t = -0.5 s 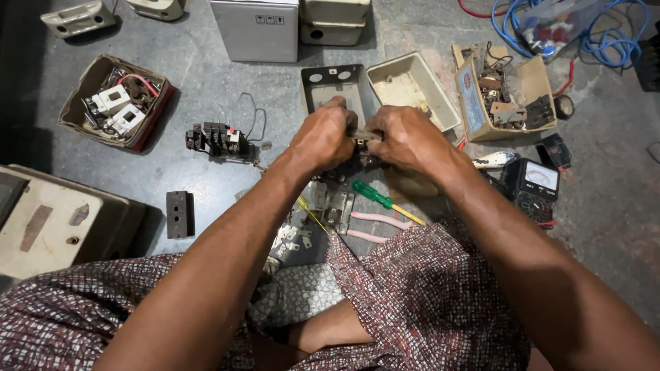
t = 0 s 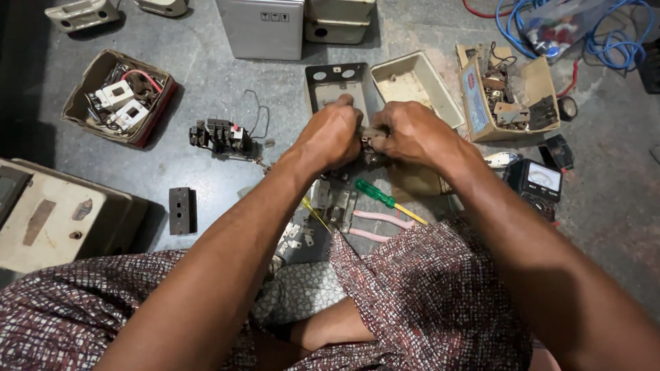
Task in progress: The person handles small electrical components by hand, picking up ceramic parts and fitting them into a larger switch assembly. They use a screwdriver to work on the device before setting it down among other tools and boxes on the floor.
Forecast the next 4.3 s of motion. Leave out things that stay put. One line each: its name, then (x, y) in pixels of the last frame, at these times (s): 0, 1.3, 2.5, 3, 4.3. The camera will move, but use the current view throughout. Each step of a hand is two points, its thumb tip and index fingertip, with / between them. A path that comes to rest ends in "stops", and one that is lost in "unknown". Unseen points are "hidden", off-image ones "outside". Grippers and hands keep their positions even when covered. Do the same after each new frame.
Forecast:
black contactor switch assembly: (367, 146) (366, 145) (359, 143) (356, 147) (352, 149)
right hand: (375, 143)/(373, 124) (378, 144)/(387, 130) (368, 140)/(369, 118) (365, 139)/(363, 118) (366, 143)/(363, 122)

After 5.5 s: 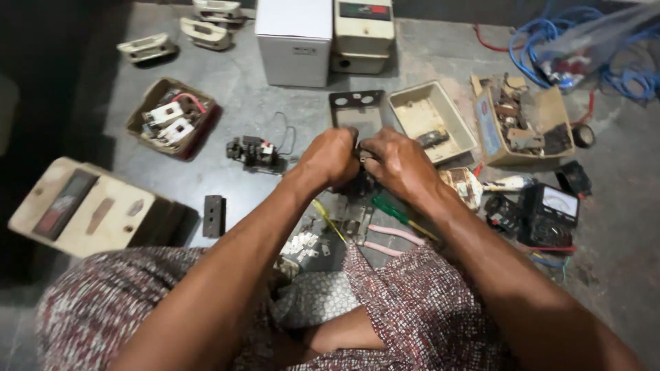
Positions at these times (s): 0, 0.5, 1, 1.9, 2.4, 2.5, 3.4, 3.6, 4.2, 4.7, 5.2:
black contactor switch assembly: (359, 169) (272, 199) (271, 205) (261, 210) (262, 209) (261, 209) (286, 187) (288, 185) (292, 185) stops
left hand: (348, 159)/(351, 150) (263, 198)/(264, 188) (263, 210)/(263, 193) (255, 225)/(252, 188) (254, 228)/(254, 191) (253, 230)/(252, 189) (301, 201)/(289, 166) (300, 202)/(292, 167) stops
right hand: (367, 165)/(363, 143) (277, 197)/(269, 182) (281, 207)/(271, 189) (268, 215)/(263, 191) (267, 211)/(265, 196) (267, 211)/(266, 196) (297, 190)/(292, 172) (298, 187)/(295, 170) (303, 185)/(298, 171) (305, 184)/(306, 173) (308, 182)/(309, 164)

